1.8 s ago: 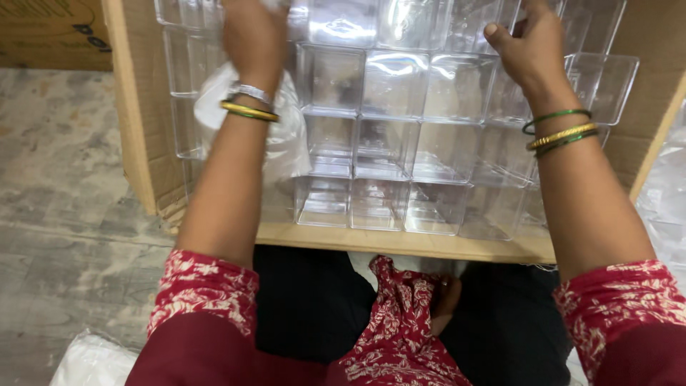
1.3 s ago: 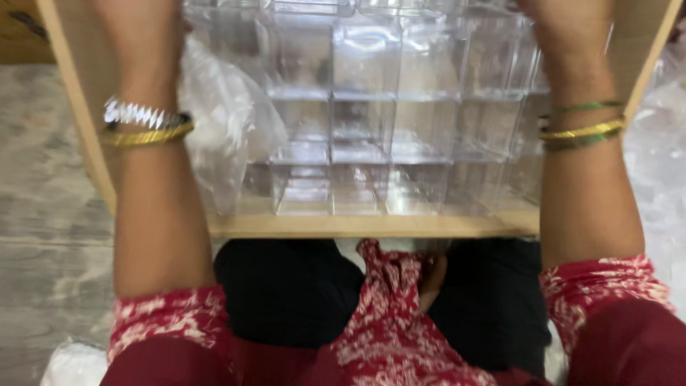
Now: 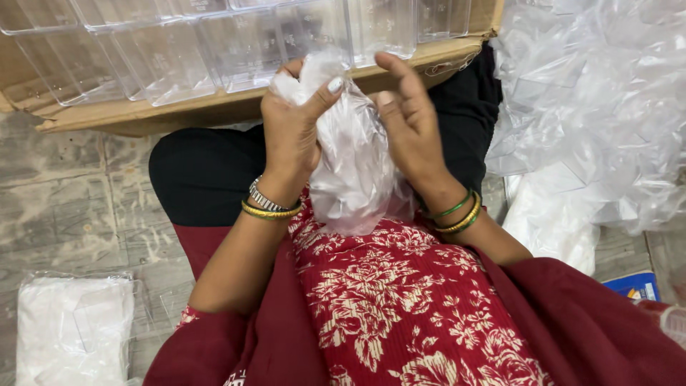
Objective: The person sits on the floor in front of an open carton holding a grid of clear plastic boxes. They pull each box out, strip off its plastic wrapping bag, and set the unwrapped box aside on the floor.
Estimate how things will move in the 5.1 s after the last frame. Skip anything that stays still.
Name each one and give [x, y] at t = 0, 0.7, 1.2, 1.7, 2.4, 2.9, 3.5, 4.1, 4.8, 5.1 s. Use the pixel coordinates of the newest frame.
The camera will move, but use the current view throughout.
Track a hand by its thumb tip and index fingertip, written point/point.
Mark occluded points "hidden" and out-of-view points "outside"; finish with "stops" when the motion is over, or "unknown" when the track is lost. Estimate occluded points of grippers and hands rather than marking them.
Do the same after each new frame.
bunch of thin plastic bags: [348, 150] [357, 154] [357, 114] [354, 126] [353, 185] [364, 155] [368, 162] [310, 160] [289, 100] [323, 147]
clear plastic bag: hidden [384, 103] [392, 19] [397, 45] [437, 177] [647, 91] hidden hidden hidden hidden
clear plastic box: [383, 24] [383, 24] [383, 24] [392, 35] [434, 179] [644, 92] hidden hidden hidden hidden
clear plastic bag: hidden hidden hidden hidden hidden hidden hidden [329, 134] [319, 60] [372, 108]
clear plastic box: hidden hidden hidden hidden hidden hidden hidden [311, 25] [317, 33] [367, 95]
left hand: [341, 86]/[323, 59] [342, 45]/[348, 64] [337, 16]/[331, 33] [351, 13]/[357, 15] [405, 112]/[392, 133] [375, 100]/[377, 74] [383, 100]/[365, 84] [272, 66]/[288, 83] [272, 24]/[260, 26] [323, 65]/[329, 82]
right hand: [377, 97]/[381, 57] [444, 48]/[429, 78] outside [435, 28]/[433, 2] [440, 139]/[419, 113] [646, 75]/outside [399, 90]/[399, 89] [357, 74]/[354, 75] [358, 31]/outside [389, 37]/[375, 10]

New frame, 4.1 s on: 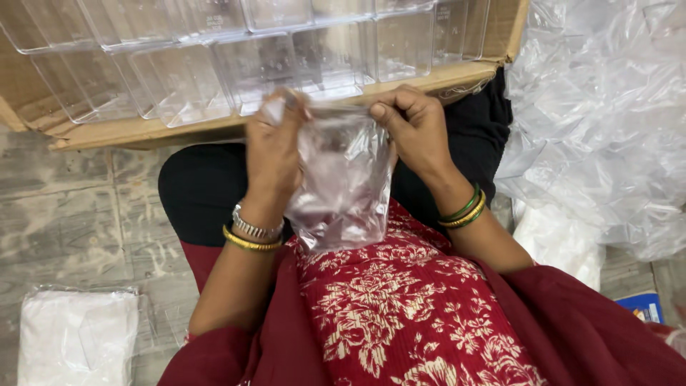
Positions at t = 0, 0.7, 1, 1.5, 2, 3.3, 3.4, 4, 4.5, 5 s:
bunch of thin plastic bags: [327, 188] [303, 123] [338, 172] [346, 205] [381, 163] [269, 191] [272, 169] [296, 163] [284, 179] [228, 157]
clear plastic bag: [345, 161] [333, 84] [386, 135] [409, 205] [666, 122] hidden hidden hidden hidden hidden
clear plastic box: [332, 59] [333, 60] [384, 124] [411, 207] [667, 123] hidden hidden hidden hidden hidden
clear plastic bag: hidden hidden hidden hidden hidden [309, 114] [299, 106] [321, 97] [399, 202] [644, 126]
clear plastic box: hidden hidden hidden hidden hidden hidden hidden [321, 94] [402, 207] [644, 126]
left hand: [293, 98]/[307, 113] [289, 50]/[277, 52] [340, 93]/[344, 108] [387, 127]/[377, 130] [376, 105]/[379, 86] [239, 114]/[251, 123] [237, 85]/[236, 92] [272, 80]/[290, 89] [374, 113]/[369, 120] [232, 72]/[131, 64]
right hand: [373, 102]/[370, 103] [371, 56]/[355, 26] [406, 68]/[392, 40] [437, 182]/[414, 160] [661, 116]/outside [330, 51]/[333, 46] [314, 38]/[321, 18] [353, 56]/[339, 25] [397, 163]/[376, 142] [661, 116]/outside

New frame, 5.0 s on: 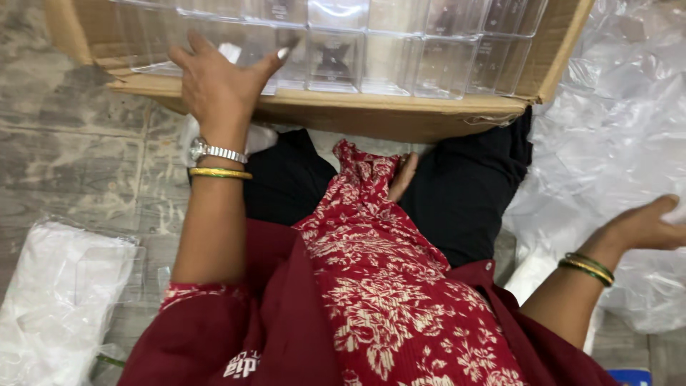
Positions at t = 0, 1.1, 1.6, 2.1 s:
bunch of thin plastic bags: [252, 134] [354, 161] [346, 163] [336, 166]
left hand: [276, 56]/[188, 28] [342, 112]/[354, 86] [352, 122]/[342, 115] [342, 120]/[332, 110]
right hand: [678, 192]/outside [370, 118]/[368, 105] [384, 124]/[388, 111] [413, 112]/[408, 104]

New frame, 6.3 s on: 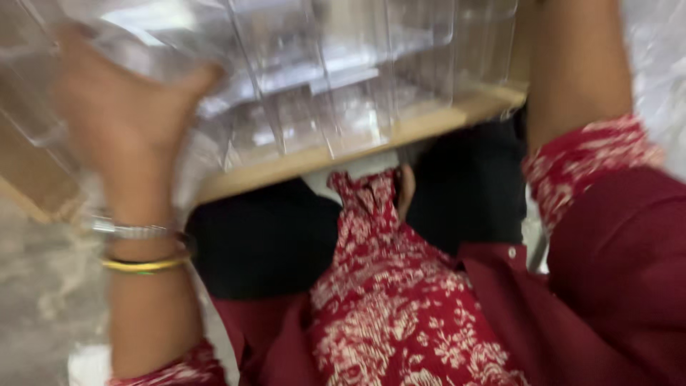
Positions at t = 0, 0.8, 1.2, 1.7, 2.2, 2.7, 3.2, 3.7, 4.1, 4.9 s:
bunch of thin plastic bags: [193, 177] [281, 220] [397, 265] [406, 255] [413, 261] [382, 175] [432, 231] [403, 249] [408, 248] [374, 260]
clear plastic bag: hidden hidden hidden hidden [436, 207] [426, 133] [488, 182] [523, 184] [603, 119] hidden
clear plastic box: hidden hidden hidden hidden hidden [413, 104] [482, 181] [523, 184] [603, 119] hidden
left hand: [202, 77]/[72, 36] [313, 190]/[284, 153] [383, 230]/[366, 186] [396, 206]/[389, 195] [392, 157]/[398, 172] [374, 89]/[363, 88] [428, 168]/[433, 179] [421, 189]/[407, 178] [402, 206]/[393, 178] [330, 199]/[345, 196]

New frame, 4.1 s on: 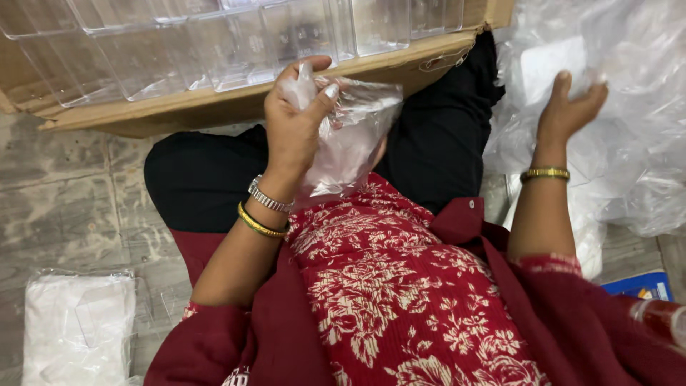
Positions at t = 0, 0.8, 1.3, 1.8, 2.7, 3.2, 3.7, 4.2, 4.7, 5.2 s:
bunch of thin plastic bags: [343, 139] [308, 146] [282, 96] [310, 115] [305, 130] [306, 135] [280, 124] [276, 140] [250, 156] [246, 125]
clear plastic bag: hidden [316, 105] [321, 73] [345, 71] [633, 71] hidden hidden hidden hidden hidden
clear plastic box: hidden hidden [295, 31] [344, 68] [633, 71] hidden hidden hidden hidden hidden
clear plastic bag: hidden hidden hidden hidden hidden hidden hidden hidden [267, 117] [280, 100]
left hand: [335, 90]/[327, 63] [262, 70]/[282, 79] [251, 10]/[239, 10] [296, 45]/[310, 53] [312, 92]/[309, 59] [310, 75]/[309, 63] [228, 71]/[257, 54] [265, 100]/[257, 84] [226, 102]/[217, 94] [195, 45]/[191, 59]
right hand: [563, 78]/[600, 63] [336, 61]/[337, 71] outside [368, 28]/[365, 1] [630, 51]/[664, 41] [588, 14]/[662, 4] [285, 73]/[286, 69] [278, 69]/[277, 60] [278, 50]/[276, 74] [275, 2]/outside

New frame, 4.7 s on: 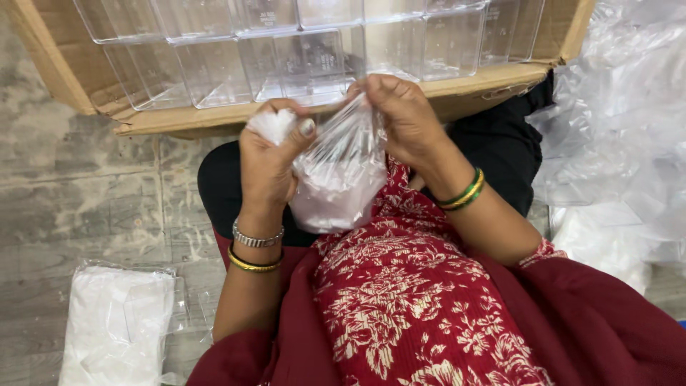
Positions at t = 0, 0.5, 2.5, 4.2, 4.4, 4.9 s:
bunch of thin plastic bags: [327, 182] [309, 143] [124, 69] [191, 86] [220, 120] [390, 165]
clear plastic bag: [348, 145] [346, 121] hidden hidden hidden hidden
left hand: [312, 129]/[301, 119] [271, 63]/[265, 76] outside outside [210, 74]/[190, 75] [393, 136]/[399, 112]
right hand: [369, 81]/[363, 104] [356, 26]/[367, 19] outside outside [483, 24]/outside [430, 139]/[430, 114]

